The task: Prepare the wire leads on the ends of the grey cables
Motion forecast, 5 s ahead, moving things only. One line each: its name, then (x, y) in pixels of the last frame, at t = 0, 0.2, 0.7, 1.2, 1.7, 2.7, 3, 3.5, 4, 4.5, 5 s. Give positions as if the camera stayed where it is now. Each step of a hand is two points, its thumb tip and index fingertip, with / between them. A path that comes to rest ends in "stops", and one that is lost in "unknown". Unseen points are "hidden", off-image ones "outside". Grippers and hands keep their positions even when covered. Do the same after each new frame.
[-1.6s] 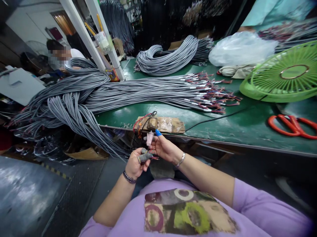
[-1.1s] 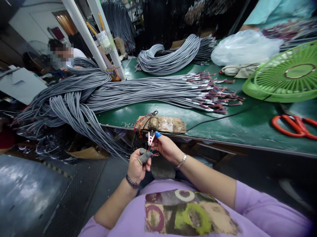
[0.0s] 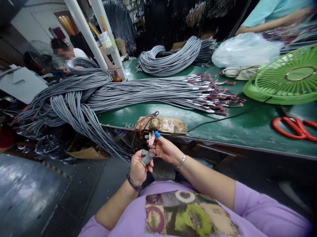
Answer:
left hand: (151, 153)/(149, 158) (151, 153)/(149, 158) (152, 151)/(150, 156) (151, 151)/(150, 156) (150, 153)/(149, 156) (149, 153)/(148, 156) (147, 152)/(146, 154) (149, 151)/(147, 153) (149, 152)/(148, 154) (160, 163)/(156, 162) (153, 156)/(153, 161)
right hand: (154, 132)/(150, 138) (153, 134)/(149, 138) (156, 132)/(150, 140) (154, 131)/(150, 138) (153, 133)/(150, 137) (155, 130)/(150, 138) (153, 134)/(149, 139) (153, 130)/(149, 137) (156, 131)/(150, 138) (151, 158)/(153, 159) (154, 155)/(155, 156)

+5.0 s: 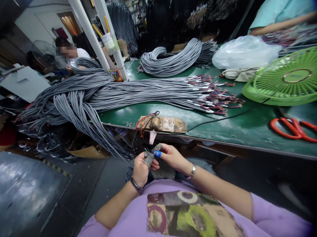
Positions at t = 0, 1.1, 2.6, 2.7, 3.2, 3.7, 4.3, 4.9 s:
left hand: (153, 154)/(154, 159) (151, 155)/(152, 160) (150, 150)/(151, 154) (150, 149)/(151, 153) (152, 149)/(152, 153) (152, 148)/(151, 154) (151, 150)/(151, 155) (151, 148)/(151, 152)
right hand: (154, 153)/(155, 154) (150, 151)/(152, 153) (154, 131)/(149, 138) (154, 130)/(149, 137) (155, 131)/(151, 137) (154, 131)/(151, 138) (153, 135)/(151, 138) (154, 132)/(151, 137)

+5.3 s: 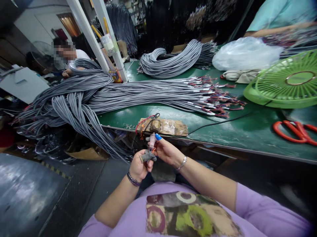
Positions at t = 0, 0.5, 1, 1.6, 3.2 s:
bunch of grey cables: (86, 122) (86, 123) (86, 123) (86, 123) (100, 128)
left hand: (151, 153)/(152, 157) (151, 156)/(151, 159) (152, 152)/(153, 155) (152, 154)/(152, 158) (167, 172)/(166, 171)
right hand: (156, 134)/(152, 142) (153, 135)/(150, 142) (154, 136)/(151, 140) (156, 136)/(151, 145) (167, 165)/(166, 165)

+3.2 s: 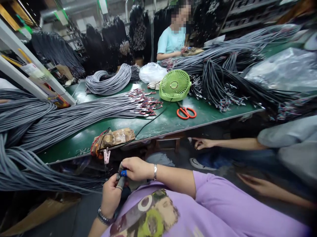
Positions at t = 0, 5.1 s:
right hand: (125, 172)/(124, 173) (243, 146)/(243, 150)

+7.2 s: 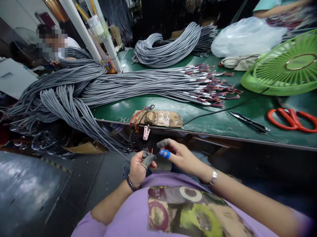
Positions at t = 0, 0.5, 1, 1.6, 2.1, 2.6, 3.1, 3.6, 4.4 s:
bunch of grey cables: (79, 117) (73, 117) stops
left hand: (153, 155)/(153, 160) (140, 153)/(142, 158) (144, 154)/(144, 160) (141, 154)/(142, 158) (143, 154)/(144, 159) (141, 153)/(142, 157) (143, 156)/(144, 160) (145, 158)/(149, 163) (146, 157)/(145, 162)
right hand: (160, 153)/(159, 150) (140, 151)/(144, 152) (140, 150)/(142, 151) (140, 151)/(143, 147) (142, 152)/(146, 147) (152, 144)/(152, 141) (143, 151)/(145, 153) (145, 153)/(147, 155) (143, 154)/(146, 148)

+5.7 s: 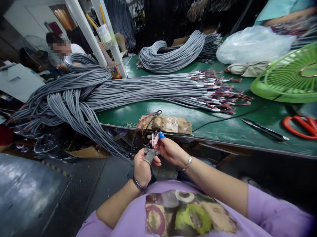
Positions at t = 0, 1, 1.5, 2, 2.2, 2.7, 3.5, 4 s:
left hand: (153, 150)/(155, 154) (152, 151)/(153, 154) (154, 150)/(155, 153) (154, 155)/(155, 158) (157, 158)/(158, 163) (158, 159)/(158, 165) (157, 151)/(158, 154) (157, 151)/(158, 156)
right hand: (158, 132)/(153, 139) (156, 134)/(152, 138) (157, 130)/(153, 137) (159, 138)/(154, 148) (155, 155)/(158, 155) (159, 142)/(161, 148) (158, 133)/(158, 141) (157, 131)/(155, 141)

